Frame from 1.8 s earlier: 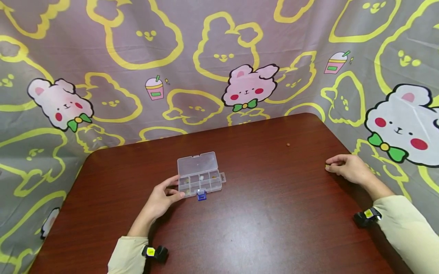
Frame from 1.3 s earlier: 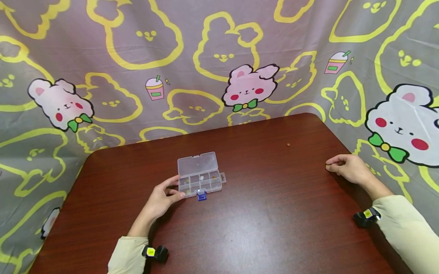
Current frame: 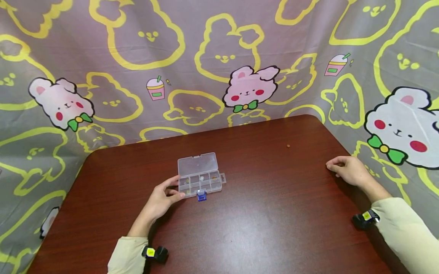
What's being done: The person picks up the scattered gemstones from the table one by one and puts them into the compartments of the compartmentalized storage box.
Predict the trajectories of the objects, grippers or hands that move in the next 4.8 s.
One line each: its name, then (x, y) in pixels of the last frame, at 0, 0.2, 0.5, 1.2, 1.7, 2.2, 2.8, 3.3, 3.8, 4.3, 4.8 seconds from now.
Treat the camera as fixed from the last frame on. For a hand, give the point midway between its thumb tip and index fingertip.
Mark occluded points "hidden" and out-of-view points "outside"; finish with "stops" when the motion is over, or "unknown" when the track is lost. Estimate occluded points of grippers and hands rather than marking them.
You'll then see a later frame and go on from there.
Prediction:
right hand: (327, 166) (326, 165) (320, 164) (298, 164) (278, 167) (256, 170) (226, 178) (209, 181) (202, 184) stops

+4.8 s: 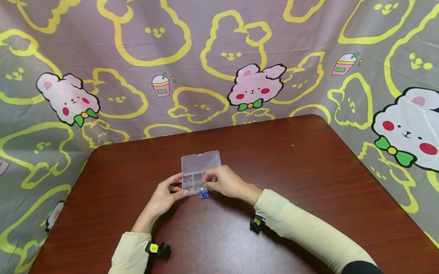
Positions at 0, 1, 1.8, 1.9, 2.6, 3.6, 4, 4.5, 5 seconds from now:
right hand: (204, 186) (251, 170) (284, 152) (286, 149) (293, 145) (293, 146) (291, 147) (279, 153) (255, 165)

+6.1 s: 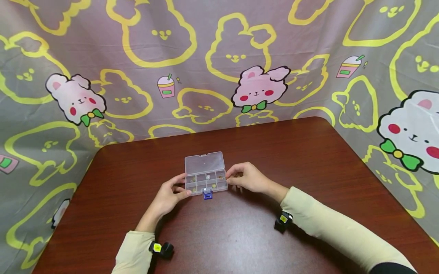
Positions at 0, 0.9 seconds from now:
right hand: (226, 181) (218, 184)

